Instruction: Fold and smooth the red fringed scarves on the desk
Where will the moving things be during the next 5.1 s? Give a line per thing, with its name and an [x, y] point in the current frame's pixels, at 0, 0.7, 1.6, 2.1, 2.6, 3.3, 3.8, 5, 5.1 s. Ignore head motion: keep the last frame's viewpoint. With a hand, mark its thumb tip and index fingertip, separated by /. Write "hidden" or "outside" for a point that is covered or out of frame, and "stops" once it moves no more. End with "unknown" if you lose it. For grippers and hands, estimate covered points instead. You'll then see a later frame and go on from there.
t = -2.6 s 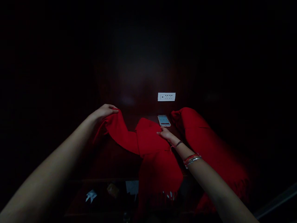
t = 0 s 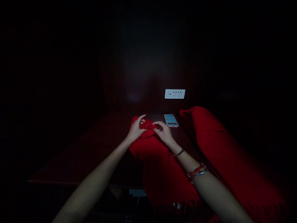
red fringed scarf: [150, 145] [149, 144] [152, 141] [148, 147] [148, 145] [145, 142] [146, 141] [147, 137] [148, 138]
left hand: [148, 127]/[146, 115] [137, 127]/[131, 117] [133, 135]/[130, 135] [117, 136]/[116, 134] unknown
right hand: [155, 129]/[152, 124] [155, 137]/[156, 129] [158, 132]/[159, 125] [146, 142]/[148, 133] [145, 141]/[148, 132] [147, 150]/[148, 138] [148, 150]/[148, 141] [121, 147]/[122, 139] [121, 148]/[122, 139]

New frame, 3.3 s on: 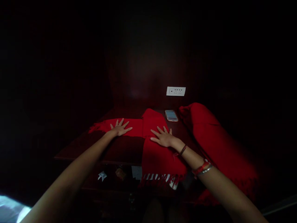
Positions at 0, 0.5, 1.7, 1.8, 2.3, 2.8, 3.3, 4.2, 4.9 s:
left hand: [131, 127]/[127, 121] [106, 120]/[104, 117] [111, 126]/[110, 119] [106, 133]/[110, 127] [105, 128]/[108, 127] [113, 129]/[112, 125] [127, 131]/[127, 129] [143, 133]/[148, 127] [144, 136]/[149, 131]
right hand: [150, 137]/[151, 129] [151, 138]/[151, 132] [128, 135]/[127, 129] [127, 136]/[128, 129] [128, 136]/[128, 129] [127, 137]/[128, 130] [159, 136]/[158, 128] [170, 137]/[165, 130] [168, 135]/[165, 134]

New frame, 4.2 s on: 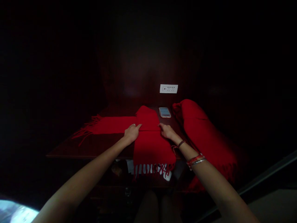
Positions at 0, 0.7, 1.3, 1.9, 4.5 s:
left hand: [138, 130]/[142, 124] [138, 132]/[144, 127] [143, 125]/[141, 120] [144, 127]/[144, 122] [142, 116]/[141, 112]
right hand: [163, 132]/[158, 126] [161, 130]/[158, 129] [155, 127]/[156, 122] [151, 127]/[153, 122] [143, 109]/[145, 110]

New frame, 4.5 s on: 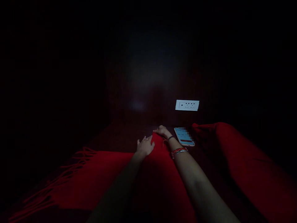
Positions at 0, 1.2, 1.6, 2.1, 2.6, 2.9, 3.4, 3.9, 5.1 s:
red fringed scarf: [152, 168] [160, 175] [162, 183] [165, 186] [165, 188] [163, 182] [165, 187] [161, 180] [167, 177]
left hand: [153, 141]/[152, 136] [155, 140]/[155, 135] [157, 167]/[158, 153] [160, 171]/[161, 157] [161, 164]/[160, 151] [146, 168]/[147, 157] [154, 184]/[156, 168] [156, 161]/[156, 152] [162, 167]/[166, 155]
right hand: [154, 130]/[157, 131] [161, 158]/[162, 147] [171, 168]/[172, 151] [173, 176]/[172, 159] [173, 173]/[169, 158] [184, 177]/[181, 162] [181, 189]/[175, 172] [171, 168]/[169, 155] [178, 168]/[177, 152]

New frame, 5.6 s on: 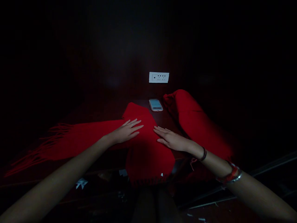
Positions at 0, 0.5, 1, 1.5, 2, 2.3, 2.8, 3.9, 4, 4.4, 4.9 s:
red fringed scarf: [144, 135] [141, 135] [139, 134] [139, 132] [138, 132] [139, 132] [140, 132] [139, 132] [139, 131] [137, 130] [135, 129]
left hand: [139, 135]/[144, 127] [133, 139]/[140, 129] [131, 138]/[134, 131] [127, 137]/[129, 127] [130, 138]/[128, 126] [129, 137]/[128, 126] [140, 128]/[138, 119] [137, 127]/[137, 120] [137, 127]/[137, 120] [133, 117]/[134, 113] [130, 116]/[128, 111]
right hand: [157, 142]/[153, 130] [161, 133]/[151, 127] [163, 132]/[154, 128] [164, 133]/[158, 129] [159, 130]/[155, 119] [162, 133]/[156, 126] [146, 130]/[146, 121] [145, 129]/[145, 120] [145, 129]/[145, 121] [139, 119]/[140, 113] [136, 115]/[138, 110]

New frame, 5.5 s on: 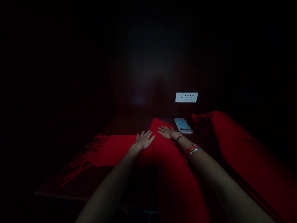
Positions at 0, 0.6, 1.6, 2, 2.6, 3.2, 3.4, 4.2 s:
red fringed scarf: [161, 151] [161, 151] [160, 156] [160, 158] [165, 161] [168, 157] stops
right hand: [157, 131]/[158, 128] [167, 141]/[167, 133] unknown

